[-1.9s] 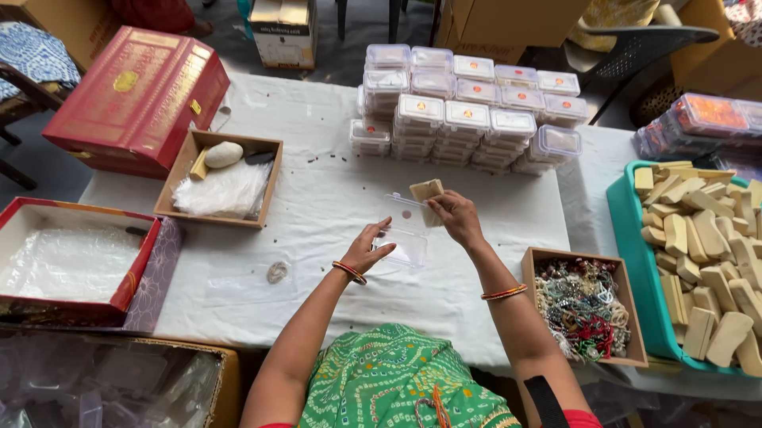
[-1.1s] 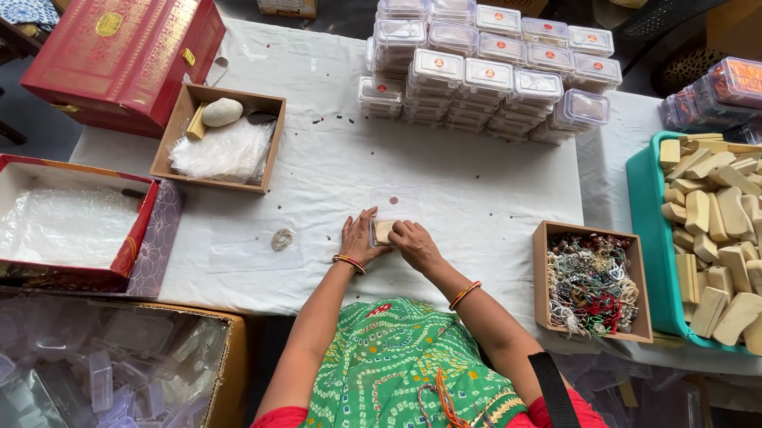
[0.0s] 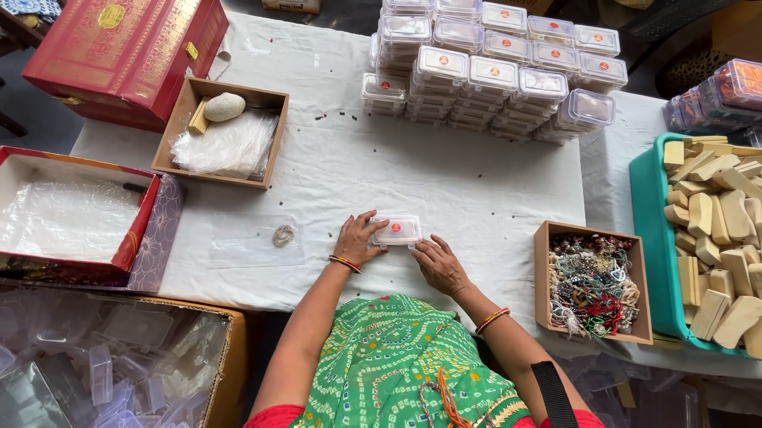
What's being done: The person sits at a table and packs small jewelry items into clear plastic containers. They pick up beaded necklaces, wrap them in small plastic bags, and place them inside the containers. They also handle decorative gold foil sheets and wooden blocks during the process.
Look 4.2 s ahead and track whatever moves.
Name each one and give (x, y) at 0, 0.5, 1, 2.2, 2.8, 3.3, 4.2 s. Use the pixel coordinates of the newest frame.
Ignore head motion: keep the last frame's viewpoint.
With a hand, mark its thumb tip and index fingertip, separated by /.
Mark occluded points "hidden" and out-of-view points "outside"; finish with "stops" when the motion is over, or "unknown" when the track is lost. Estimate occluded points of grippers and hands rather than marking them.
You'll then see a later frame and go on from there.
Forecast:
clear plastic container with orange sticker: (396, 229) (399, 230) (406, 234) (428, 209) (526, 160) (536, 144) (551, 144)
left hand: (385, 254)/(387, 221) (380, 241)/(388, 217) (395, 246)/(401, 220) (420, 241)/(412, 204) (406, 253)/(405, 213) (408, 247)/(407, 207) (409, 255)/(407, 218)
right hand: (420, 261)/(413, 251) (417, 245)/(413, 223) (419, 243)/(421, 218) (448, 210)/(443, 209) (544, 161)/(541, 169) (553, 150)/(553, 154) (597, 244)/(614, 239)

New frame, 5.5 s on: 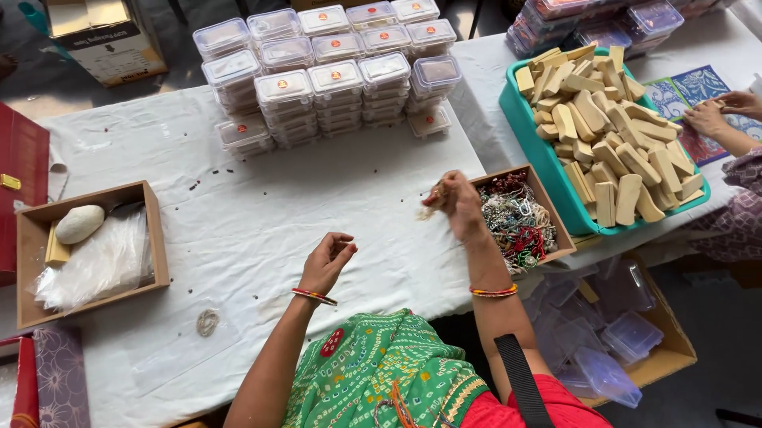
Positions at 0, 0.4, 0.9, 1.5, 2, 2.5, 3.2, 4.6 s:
dark red bead necklace: (437, 196) (496, 191) (494, 189) (472, 192) (506, 195) (482, 208) stops
cream bead necklace: hidden hidden hidden hidden hidden (550, 222) (508, 195) (279, 215)
left hand: (354, 245)/(352, 243) (334, 254)/(332, 249) (324, 264)/(321, 258) (342, 251)/(339, 245) (342, 263)/(338, 255) (339, 263)/(336, 256) (341, 267)/(335, 257) (232, 218)/(221, 188)
right hand: (446, 178)/(444, 182) (493, 192)/(495, 181) (498, 195)/(503, 173) (474, 176)/(474, 167) (536, 154)/(544, 142) (550, 221)/(554, 213) (512, 168)/(511, 158) (361, 228)/(354, 257)

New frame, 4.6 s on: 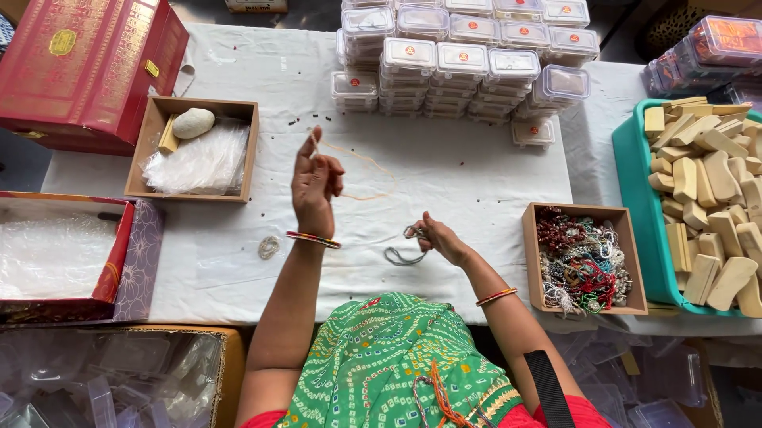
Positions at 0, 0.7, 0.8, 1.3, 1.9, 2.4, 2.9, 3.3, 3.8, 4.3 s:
cream bead necklace: (357, 172) (384, 224) (381, 221) (386, 233) (377, 224) (375, 236) (375, 230) (316, 223) (302, 222) (299, 205)
grey-green bead necklace: (407, 245) (469, 237) stops
left hand: (323, 160)/(321, 129) (372, 218)/(359, 233) (370, 220)/(365, 235) (383, 228)/(384, 226) (379, 216)/(378, 212) (375, 209)/(386, 202) (366, 228)/(377, 231) (310, 216)/(313, 205) (303, 229)/(310, 229) (304, 212)/(309, 212)
right hand: (425, 211)/(408, 237) (399, 222)/(398, 220) (401, 219)/(400, 220) (388, 234)/(390, 229) (378, 239)/(376, 239) (385, 228)/(375, 239) (381, 214)/(384, 211) (326, 235)/(331, 230) (312, 215)/(312, 212) (304, 210)/(301, 201)

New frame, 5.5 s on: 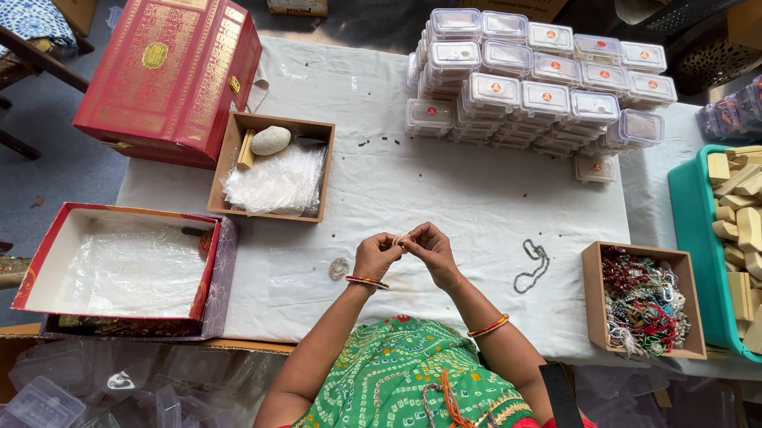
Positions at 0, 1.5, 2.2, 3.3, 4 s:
cream bead necklace: (399, 241) (430, 249) (412, 265) (414, 266) (415, 249)
left hand: (402, 245)/(402, 243) (381, 228)/(390, 221) (399, 256)/(396, 254) (399, 242)/(402, 240) (408, 247)/(411, 238)
right hand: (406, 244)/(410, 238) (436, 244)/(431, 238) (415, 259)/(410, 251) (414, 265)/(410, 259) (422, 243)/(421, 237)

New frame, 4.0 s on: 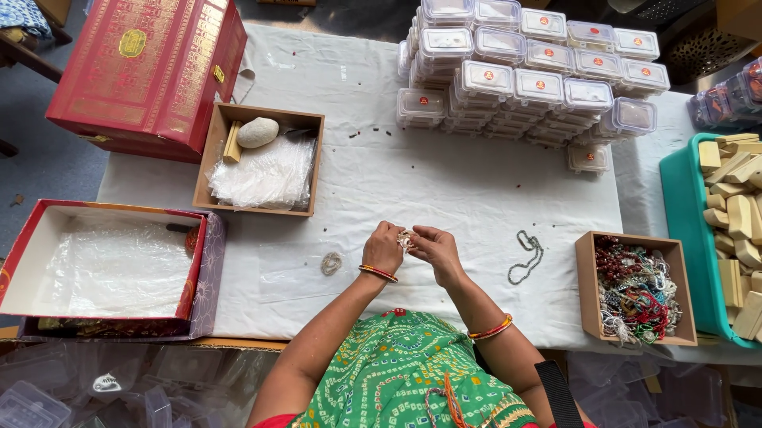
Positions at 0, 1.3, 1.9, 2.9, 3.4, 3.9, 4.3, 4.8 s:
cream bead necklace: (406, 241) (416, 237) (415, 238) (409, 231) (407, 244) (422, 242) (420, 236) (418, 235)
small clear plastic bag: (404, 241) (416, 237) (416, 237) (409, 230) (407, 242) (423, 239) (420, 232) (418, 226)
left hand: (399, 240)/(403, 231) (410, 242)/(415, 232) (408, 239)/(411, 225) (401, 229)/(414, 218) (402, 225)/(413, 225) (408, 205)/(407, 195) (415, 214)/(422, 212) (415, 211)/(421, 208)
right hand: (413, 235)/(412, 229) (416, 234)/(420, 233) (416, 240)/(414, 232) (415, 237)/(417, 222) (413, 246)/(411, 236) (424, 238)/(428, 235) (437, 223)/(435, 221) (433, 216)/(431, 211)

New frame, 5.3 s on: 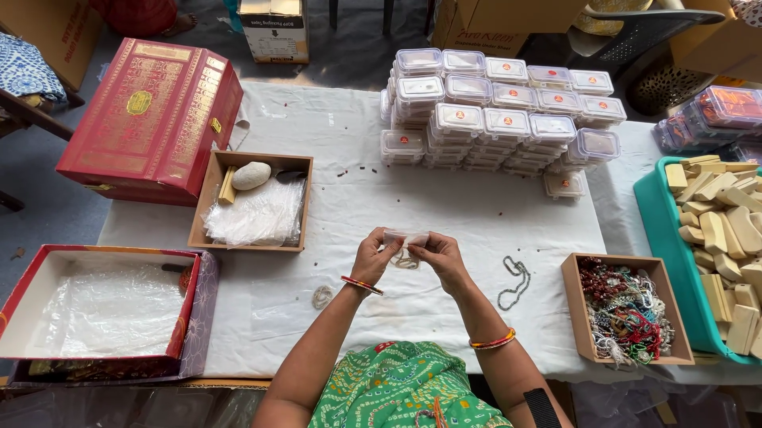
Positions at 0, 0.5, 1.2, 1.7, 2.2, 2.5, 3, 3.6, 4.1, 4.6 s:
cream bead necklace: (406, 258) (408, 250) (408, 262) (404, 258) (402, 257) (397, 263) (413, 273) stops
small clear plastic bag: (406, 250) (409, 244) (408, 252) (404, 252) (402, 254) (397, 260) (413, 273) stops
left hand: (402, 239)/(404, 240) (408, 246)/(413, 243) (401, 246)/(399, 245) (398, 247)/(399, 243) (397, 249)/(394, 247) (392, 252)/(387, 250) (199, 259)/(189, 255) (189, 310)/(155, 291) (208, 201)/(177, 196) (219, 144)/(214, 133)
right hand: (413, 248)/(412, 246) (412, 247)/(406, 240) (410, 247)/(406, 244) (410, 248)/(406, 244) (408, 251)/(407, 246) (399, 255)/(396, 249) (420, 265)/(418, 264) stops

